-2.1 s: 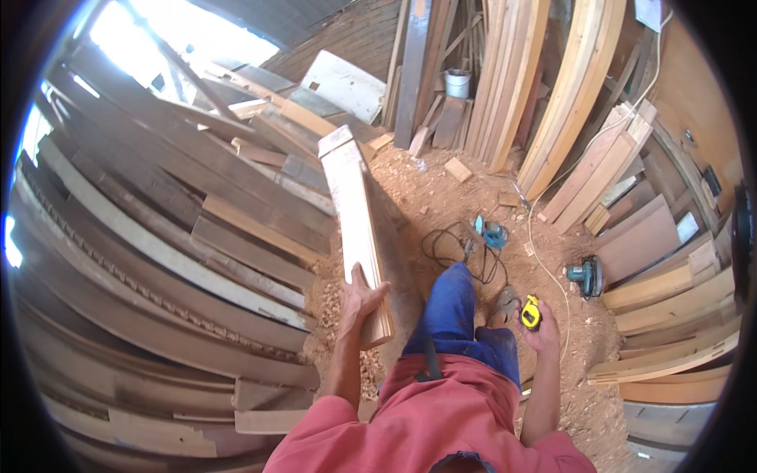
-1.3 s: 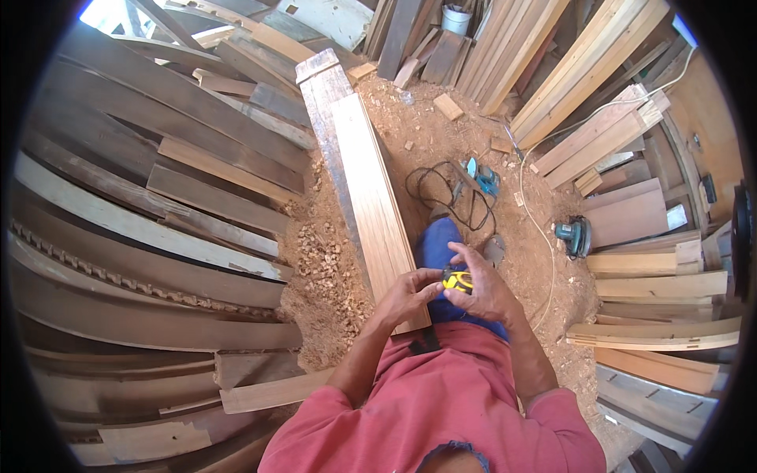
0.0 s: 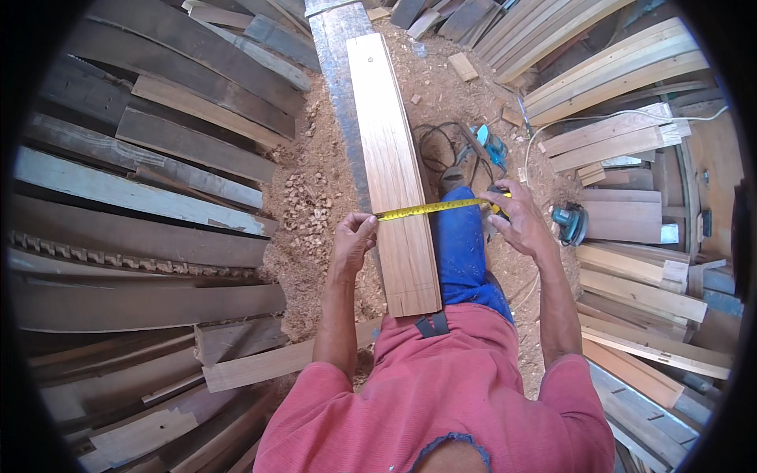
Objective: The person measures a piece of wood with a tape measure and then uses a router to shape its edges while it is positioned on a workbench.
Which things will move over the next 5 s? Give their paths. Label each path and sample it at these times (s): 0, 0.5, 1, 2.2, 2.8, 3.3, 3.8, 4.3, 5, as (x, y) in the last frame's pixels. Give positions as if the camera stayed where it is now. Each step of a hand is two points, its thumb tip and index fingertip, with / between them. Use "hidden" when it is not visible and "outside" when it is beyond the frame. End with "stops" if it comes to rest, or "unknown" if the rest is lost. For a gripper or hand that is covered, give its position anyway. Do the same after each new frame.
yellow tape measure: (500, 206) (498, 209) (525, 254) hidden hidden hidden (616, 254) (541, 261) (453, 263)
wide pale wooden plank with a knot: (396, 180) (396, 180) (388, 157) (699, 184) (718, 204) (717, 197) (640, 105) (618, 64) (370, 35)
left hand: (373, 217)/(369, 219) (372, 212)/(370, 209) (374, 126)/(374, 128) unknown
right hand: (492, 221)/(484, 196) (492, 222)/(487, 199) (517, 264)/(516, 245) unknown

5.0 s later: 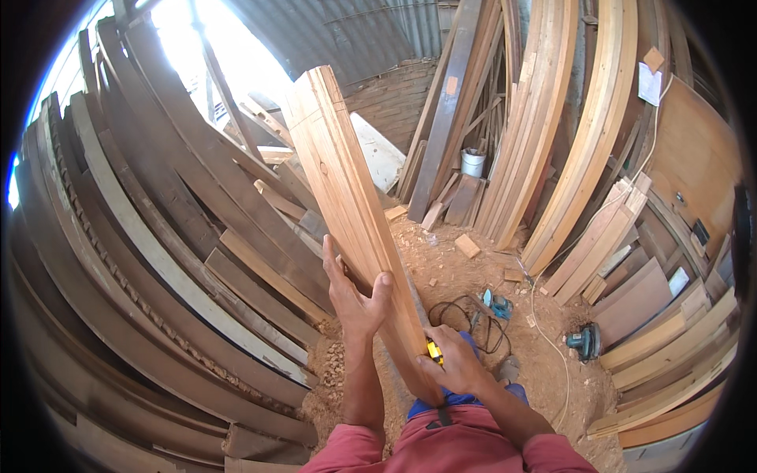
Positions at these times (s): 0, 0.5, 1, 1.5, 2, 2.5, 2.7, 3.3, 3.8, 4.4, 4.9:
yellow tape measure: (434, 351) (426, 362) (427, 378) (442, 394) (456, 384) (457, 377) (458, 375) (459, 379) (461, 380) (447, 367) (491, 337)
wide pale wooden plank with a knot: (364, 236) (355, 248) (348, 252) (348, 259) (345, 317) (381, 381) (380, 375) (393, 379) (304, 368) (288, 366) (288, 366)
left hand: (386, 274)/(325, 236) (401, 307)/(335, 273) (385, 315)/(335, 271) (390, 315)/(334, 277) (348, 318)/(336, 305) (352, 373)/(369, 359) (350, 376)/(365, 360) (365, 380)/(385, 370) (276, 373)/(292, 352) (404, 370)/(408, 369) (357, 446)/(366, 452)
right hand: (421, 359)/(425, 329) (419, 368)/(421, 342) (418, 386)/(420, 361) (433, 403)/(435, 386) (442, 392)/(442, 378) (444, 382)/(444, 374) (444, 379)/(445, 371) (445, 373)/(445, 369) (447, 370)/(446, 366) (434, 373)/(437, 358) (479, 343)/(486, 325)

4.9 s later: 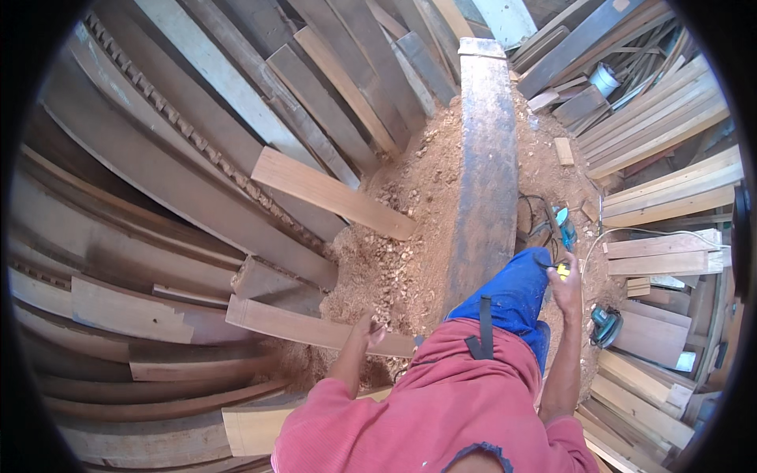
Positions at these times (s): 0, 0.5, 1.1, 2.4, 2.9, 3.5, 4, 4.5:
yellow tape measure: (562, 272) (570, 316) (556, 314) hidden (553, 345) (552, 364) stops
narrow reddish wooden plank: (317, 331) (322, 332) (422, 210) (515, 208) (513, 202) (502, 191) (423, 229) (428, 249)
left hand: (371, 308)/(376, 317) (315, 323)/(313, 328) (409, 201)/(406, 196) (489, 233)/(475, 193) (477, 244)/(470, 206) (477, 239)/(459, 201) (406, 246)/(413, 237) (407, 271)/(419, 263)
right hand: (550, 271)/(563, 256) (559, 313)/(571, 307) (548, 317)/(558, 312) (547, 362)/(561, 364) (558, 350)/(564, 348) (537, 344)/(537, 345) (543, 338)/(542, 342) (542, 340)/(540, 343)

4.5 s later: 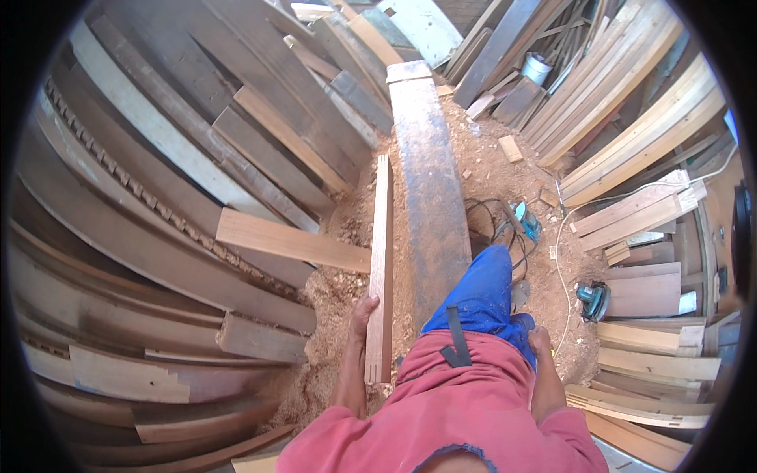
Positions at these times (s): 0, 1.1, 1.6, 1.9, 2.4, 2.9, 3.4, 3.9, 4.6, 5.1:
narrow reddish wooden plank: (381, 272) (448, 151) (442, 145) (435, 141) (440, 136) (437, 135) (443, 126) (442, 122) (438, 110) (432, 109)
blue electric router: (526, 221) (526, 221) (526, 221) (526, 221) (531, 208) (527, 130) (485, 70) (482, 88) (454, 77) (444, 81)
left hand: (375, 298)/(386, 288) (445, 186)/(421, 163) (429, 183)/(413, 154) (439, 172)/(412, 149) (441, 169)/(411, 154) (416, 142)/(402, 148) (425, 146)/(409, 148) (428, 147)/(412, 149) (432, 144)/(419, 145) (436, 142)/(422, 144)
right hand: (531, 331)/(531, 335) (524, 287)/(524, 294) (541, 249)/(539, 254) (534, 246)/(528, 251) (534, 209)/(532, 211) (535, 144)/(534, 141) (491, 91)/(492, 85) (493, 105)/(494, 101) (458, 97)/(461, 92) (443, 104)/(448, 96)

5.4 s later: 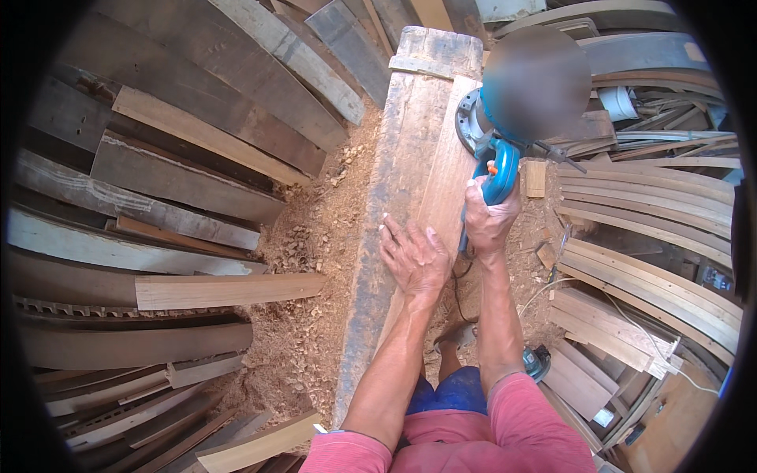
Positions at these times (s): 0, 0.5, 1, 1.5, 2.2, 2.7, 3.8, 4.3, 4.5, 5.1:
blue electric router: (503, 122) (500, 111) (514, 79) (494, 195) (492, 177) (488, 163) (517, 84) (482, 244) (470, 256) (470, 234)
left hand: (429, 232)/(406, 221) (429, 231)/(406, 220) (427, 230)/(403, 218) (418, 231)/(407, 212) (420, 236)/(410, 211) (420, 237)/(411, 211) (419, 234)/(412, 210) (403, 277)/(396, 250) (381, 342)/(375, 320) (383, 343)/(377, 321)
right hand: (472, 184)/(490, 165) (480, 158)/(495, 138) (486, 127)/(500, 110) (461, 262)/(478, 248) (449, 240)/(471, 225) (459, 209)/(479, 190) (496, 125)/(502, 113) (437, 317)/(455, 305) (420, 329)/(438, 312) (436, 286)/(455, 270)

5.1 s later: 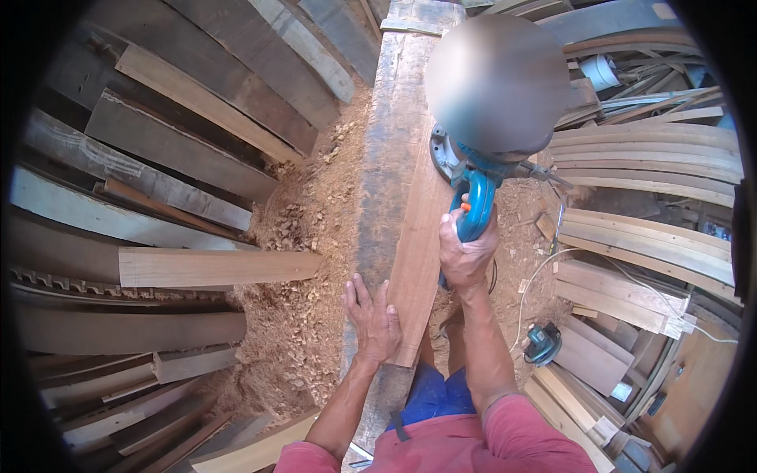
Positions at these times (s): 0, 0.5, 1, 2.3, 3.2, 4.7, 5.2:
blue electric router: (475, 156) (494, 80) (487, 165) (492, 133) (457, 303) (471, 271) (443, 332)
left hand: (391, 307)/(383, 283) (393, 305)/(385, 281) (400, 302)/(393, 279) (399, 301)/(392, 278) (396, 294)/(389, 271) (388, 320)/(386, 296) (384, 344)/(385, 325)
right hand: (447, 218)/(465, 198) (465, 138)/(478, 122) (468, 224)/(480, 206) (457, 208)/(472, 187) (421, 369)/(436, 358) (432, 345)/(446, 331) (405, 394)/(420, 380)

